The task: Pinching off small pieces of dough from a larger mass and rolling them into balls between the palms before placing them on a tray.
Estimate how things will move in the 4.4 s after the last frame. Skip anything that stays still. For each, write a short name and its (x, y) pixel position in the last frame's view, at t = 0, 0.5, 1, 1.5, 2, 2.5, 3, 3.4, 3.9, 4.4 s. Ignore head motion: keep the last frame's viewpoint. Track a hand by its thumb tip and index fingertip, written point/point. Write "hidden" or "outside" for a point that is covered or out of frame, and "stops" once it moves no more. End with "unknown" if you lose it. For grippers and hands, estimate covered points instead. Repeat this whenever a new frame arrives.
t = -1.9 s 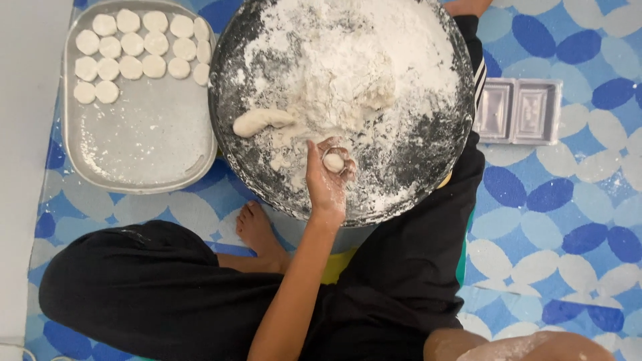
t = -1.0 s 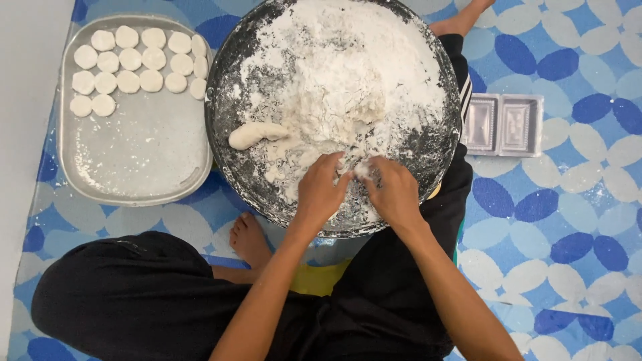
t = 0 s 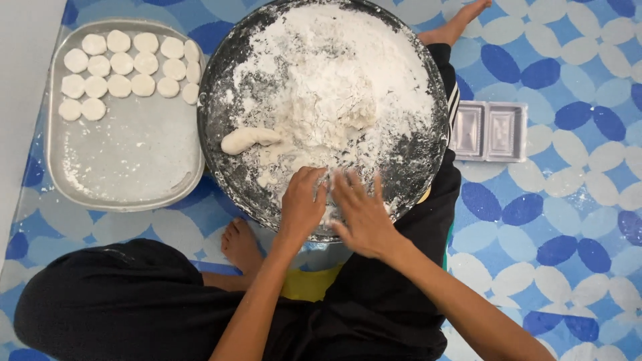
small white dough ball: hidden hidden (340, 174) (333, 196) (339, 190) (338, 183) (334, 180) (342, 183) (341, 183) (348, 177)
left hand: (321, 183)/(325, 170) (319, 183)/(322, 169) (328, 187)/(328, 169) (340, 202)/(330, 167) (338, 193)/(341, 185) (333, 184)/(343, 176) (333, 185)/(331, 173) (333, 182)/(334, 170) (345, 186)/(335, 163) (344, 198)/(329, 158)
right hand: (329, 214)/(337, 180) (327, 214)/(332, 180) (348, 187)/(347, 171) (320, 216)/(326, 157) (322, 195)/(324, 149) (340, 175)/(324, 155) (340, 171)/(323, 142) (344, 181)/(345, 137) (374, 171)/(342, 138) (344, 173)/(346, 142)

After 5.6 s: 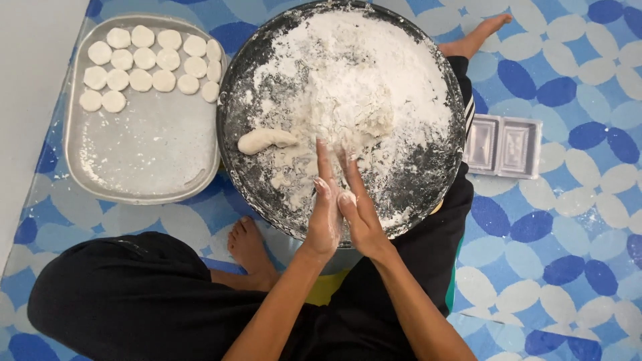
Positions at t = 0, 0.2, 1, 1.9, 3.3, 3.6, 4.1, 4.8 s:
small white dough ball: (347, 201) (344, 205) hidden hidden (360, 214) (355, 227) (368, 243) (357, 230)
left hand: (322, 181)/(324, 138) (318, 183)/(323, 141) (340, 177)/(336, 132) (394, 218)/(370, 152) (342, 250)/(336, 152) (281, 201)/(322, 140) (346, 214)/(379, 142) (293, 216)/(333, 137)
right hand: (346, 197)/(350, 156) (351, 198)/(349, 158) (374, 237)/(361, 181) (417, 199)/(392, 112) (365, 189)/(356, 134) (358, 211)/(352, 164) (419, 310)/(388, 173) (367, 189)/(375, 153)

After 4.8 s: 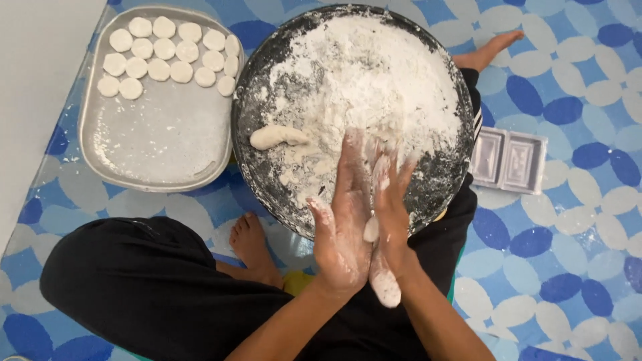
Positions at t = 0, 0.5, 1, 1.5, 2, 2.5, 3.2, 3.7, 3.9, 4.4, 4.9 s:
small white dough ball: (371, 230) (390, 229) (398, 215) (383, 231) (391, 223) (402, 213) (408, 220) (413, 225) (395, 232) (398, 239) (397, 231)
left hand: (319, 206)/(356, 138) (374, 205)/(393, 134) (395, 225)/(392, 137) (347, 209)/(377, 127) (374, 205)/(408, 128) (404, 243)/(386, 137) (360, 192)/(379, 127) (394, 248)/(418, 171) (367, 234)/(375, 146) (387, 221)/(384, 140) (365, 233)/(381, 147)
right hand: (380, 192)/(389, 159) (415, 216)/(414, 175) (403, 197)/(407, 164) (375, 212)/(385, 180) (415, 218)/(418, 180) (419, 253)/(421, 194) (448, 302)/(445, 188) (425, 205)/(424, 133) (390, 223)/(385, 148) (419, 245)/(420, 188) (398, 239)/(397, 158)

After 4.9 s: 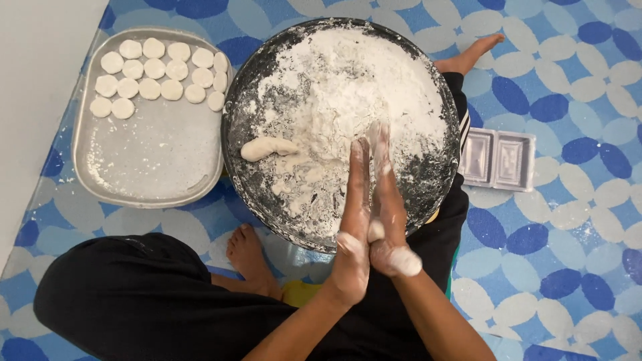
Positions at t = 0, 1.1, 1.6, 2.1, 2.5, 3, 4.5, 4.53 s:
small white dough ball: (375, 231) (363, 236) (375, 224) (351, 236) (368, 227) (342, 245) (378, 228) (376, 224)
left hand: (340, 234)/(355, 151) (318, 214)/(343, 129) (364, 220)/(363, 144) (291, 182)/(348, 140) (364, 243)/(353, 149) (274, 200)/(315, 128) (384, 268)/(380, 155) (381, 268)/(380, 153)
right hand: (379, 239)/(373, 160) (358, 194)/(363, 134) (407, 228)/(391, 133) (365, 261)/(348, 165) (366, 222)/(355, 140) (349, 210)/(337, 171) (364, 201)/(357, 160) (366, 201)/(358, 160)

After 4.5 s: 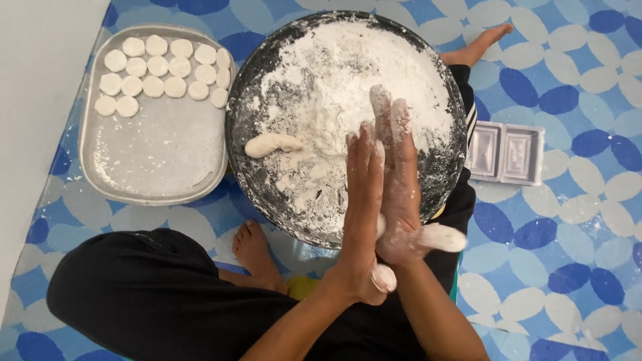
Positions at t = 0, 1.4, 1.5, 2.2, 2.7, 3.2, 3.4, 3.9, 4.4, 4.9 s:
small white dough ball: (380, 225) (384, 222) (380, 221) (371, 229) (382, 222) (375, 238) (374, 226) (381, 230) (375, 229) (350, 191)
left hand: (383, 269)/(384, 153) (371, 224)/(380, 144) (368, 218)/(377, 152) (345, 183)/(356, 125) (374, 249)/(380, 155) (350, 207)/(365, 136) (359, 224)/(363, 143) (362, 219)/(362, 140) (344, 204)/(363, 147) (328, 165)/(350, 162)
right hand: (371, 200)/(363, 159) (454, 223)/(421, 114) (454, 229)/(427, 109) (422, 307)/(407, 187) (413, 246)/(399, 135) (414, 311)/(399, 202) (406, 263)/(392, 158) (399, 272)/(388, 172) (378, 222)/(396, 133) (365, 192)/(369, 173)

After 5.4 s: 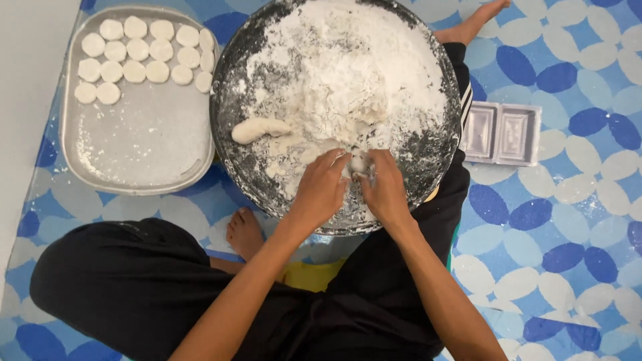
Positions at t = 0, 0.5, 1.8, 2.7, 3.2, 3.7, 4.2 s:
left hand: (346, 181)/(350, 158) (343, 185)/(349, 153) (346, 189)/(354, 170) (352, 175)/(356, 160) (348, 164)/(349, 157) (351, 174)/(357, 158) (350, 168)/(356, 161)
right hand: (360, 177)/(369, 152) (365, 182)/(372, 161) (363, 177)/(365, 161) (365, 173)/(368, 165) (362, 175)/(359, 163) (365, 176)/(365, 159) (367, 171)/(366, 160)

